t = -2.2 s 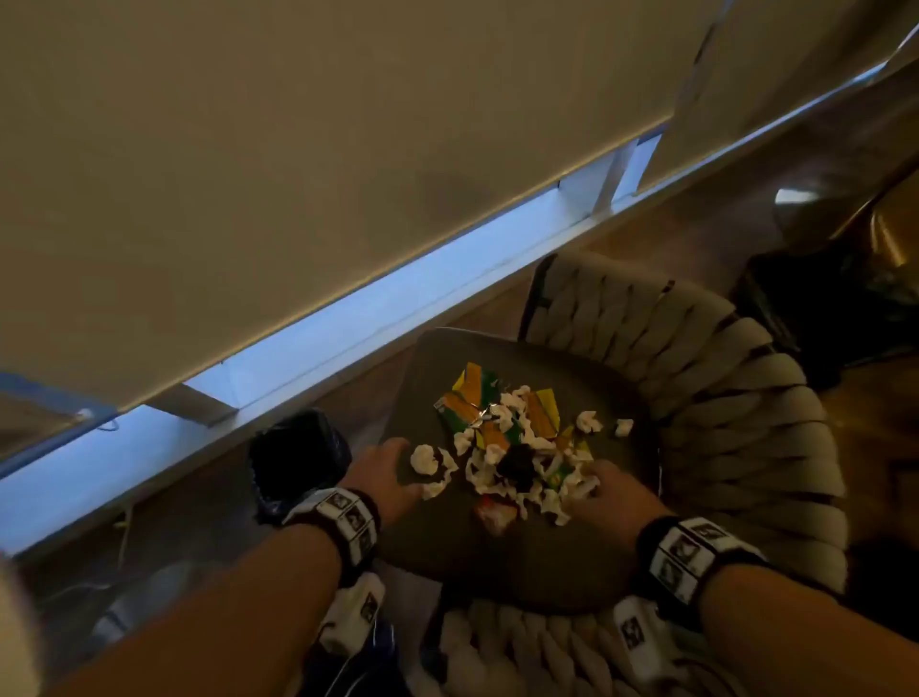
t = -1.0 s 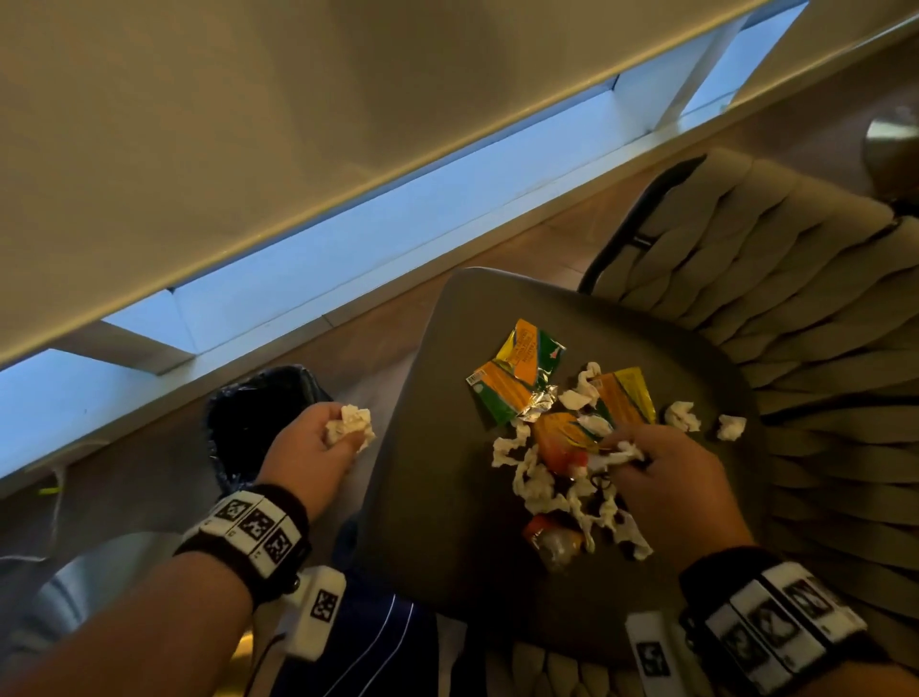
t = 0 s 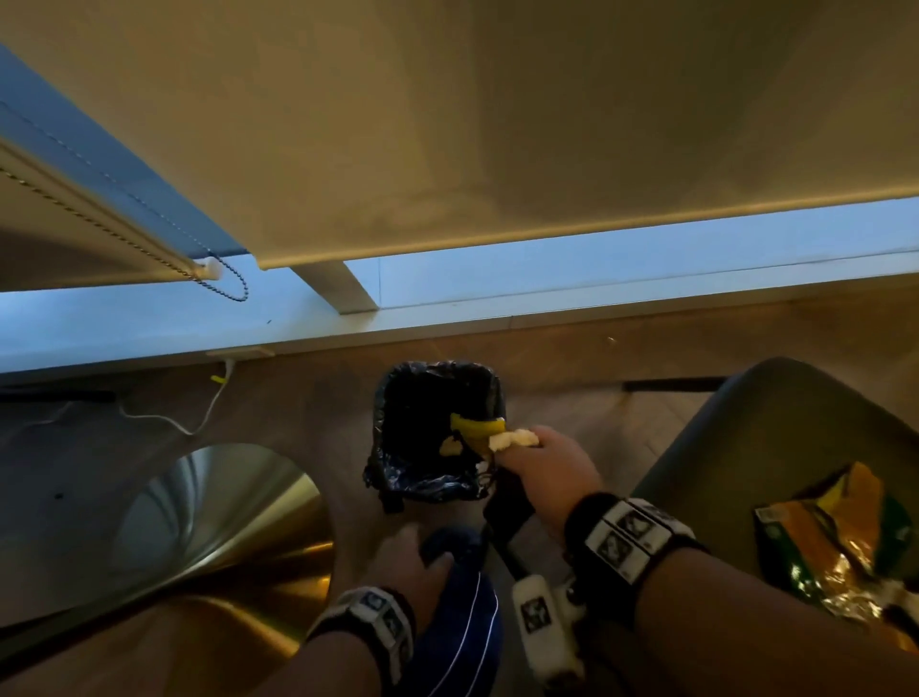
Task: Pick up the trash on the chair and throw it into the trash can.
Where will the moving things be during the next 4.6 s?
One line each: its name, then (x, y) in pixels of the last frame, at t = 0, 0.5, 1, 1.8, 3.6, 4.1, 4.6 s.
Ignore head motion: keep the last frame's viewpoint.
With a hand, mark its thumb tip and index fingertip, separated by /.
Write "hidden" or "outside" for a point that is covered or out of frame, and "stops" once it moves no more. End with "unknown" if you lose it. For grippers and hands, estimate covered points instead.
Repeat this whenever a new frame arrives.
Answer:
bunch of tissue scraps with yellow and dark wrapper bits: (495, 437) (454, 440) hidden hidden hidden hidden hidden
red wrapper with tissue scraps: (792, 673) (792, 673) (792, 673) (836, 691) hidden hidden hidden
bunch of crumpled white tissues: outside outside outside outside hidden (488, 453) (451, 426)
left hand: (447, 552)/(419, 533) (451, 600)/(434, 580) (552, 486)/(549, 450) outside unknown
right hand: (495, 454)/(494, 458) (450, 403)/(460, 407) (875, 553)/(861, 565) outside unknown

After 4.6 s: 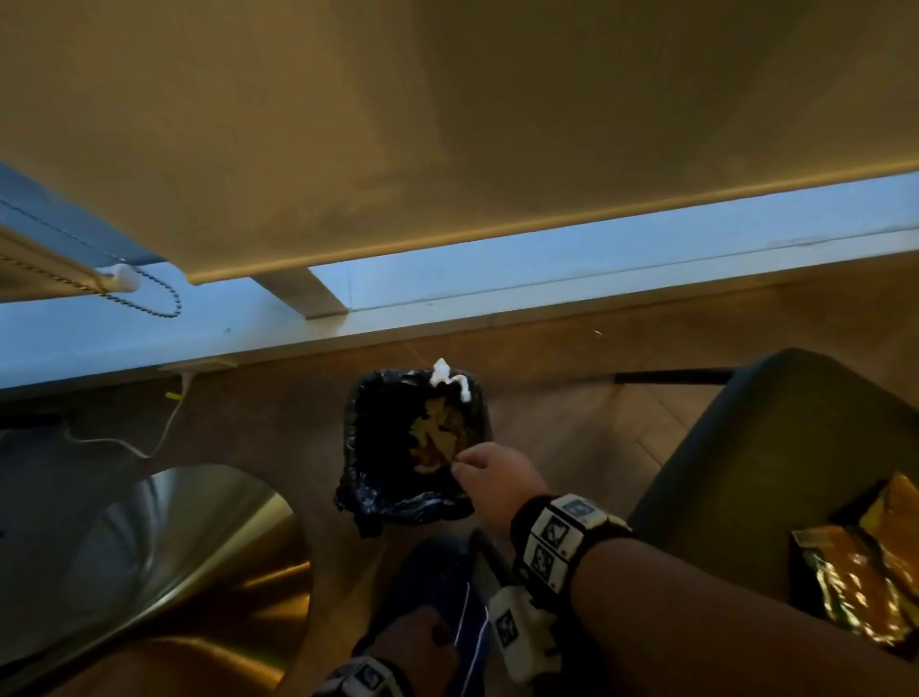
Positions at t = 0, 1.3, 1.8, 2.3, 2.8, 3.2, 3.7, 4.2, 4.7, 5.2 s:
green and orange snack wrapper with tissue: (893, 520) (897, 542) (869, 562) (825, 543) (416, 453) (413, 467) (413, 467) hidden hidden hidden
green and orange snack wrapper with tissue ball: hidden outside outside outside (772, 628) (602, 533) (454, 463) (449, 452) (445, 442) (445, 442)
green and orange snack wrapper: (850, 579) (850, 579) (850, 579) (850, 579) (850, 579) (850, 579) (846, 591) (843, 600) (840, 609) (760, 544)
left hand: (450, 623)/(448, 628) outside outside (878, 609)/outside (419, 461)/(421, 442) (398, 444)/(351, 429) (426, 549)/(402, 544) (579, 506)/(557, 451) outside (825, 656)/(867, 639)
right hand: (455, 459)/(451, 469) outside outside outside (797, 654)/(814, 625) (609, 538)/(606, 525) (451, 440)/(463, 422) (801, 579)/(793, 570) outside outside

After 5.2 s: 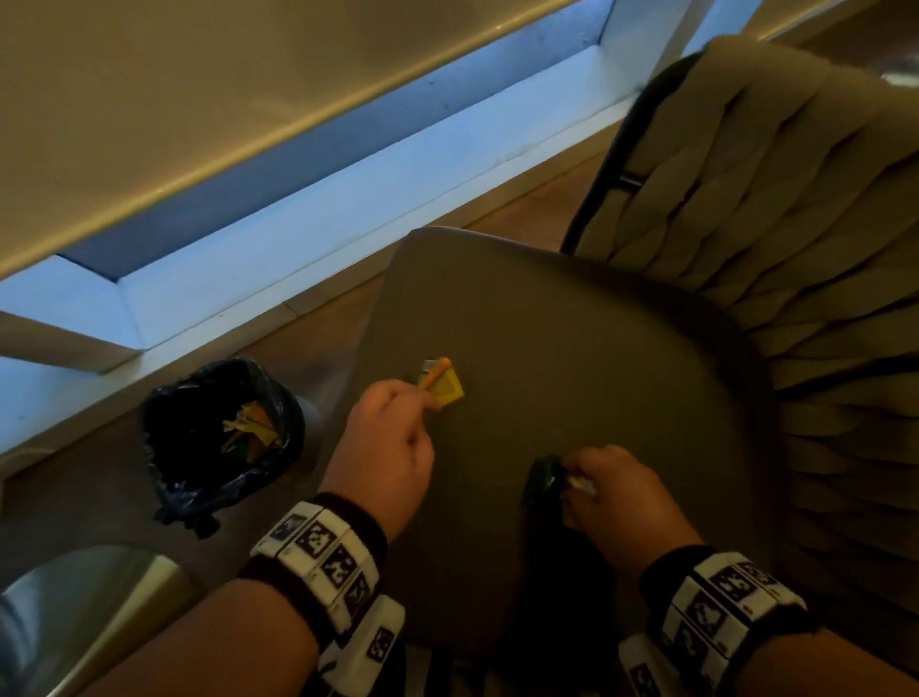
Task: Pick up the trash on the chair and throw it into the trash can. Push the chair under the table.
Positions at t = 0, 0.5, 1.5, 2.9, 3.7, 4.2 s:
green and orange snack wrapper: (441, 382) (180, 442) hidden hidden hidden hidden
torn green and orange snack wrapper: (554, 486) (221, 451) hidden hidden hidden hidden
grey chair with woven backrest: (589, 424) (589, 424) (589, 424) (603, 470) outside outside
left hand: (427, 426)/(445, 402) (206, 489)/(186, 447) (192, 463)/(202, 457) outside outside outside
right hand: (568, 492)/(558, 466) (245, 437)/(238, 439) (285, 397)/(281, 397) outside outside outside

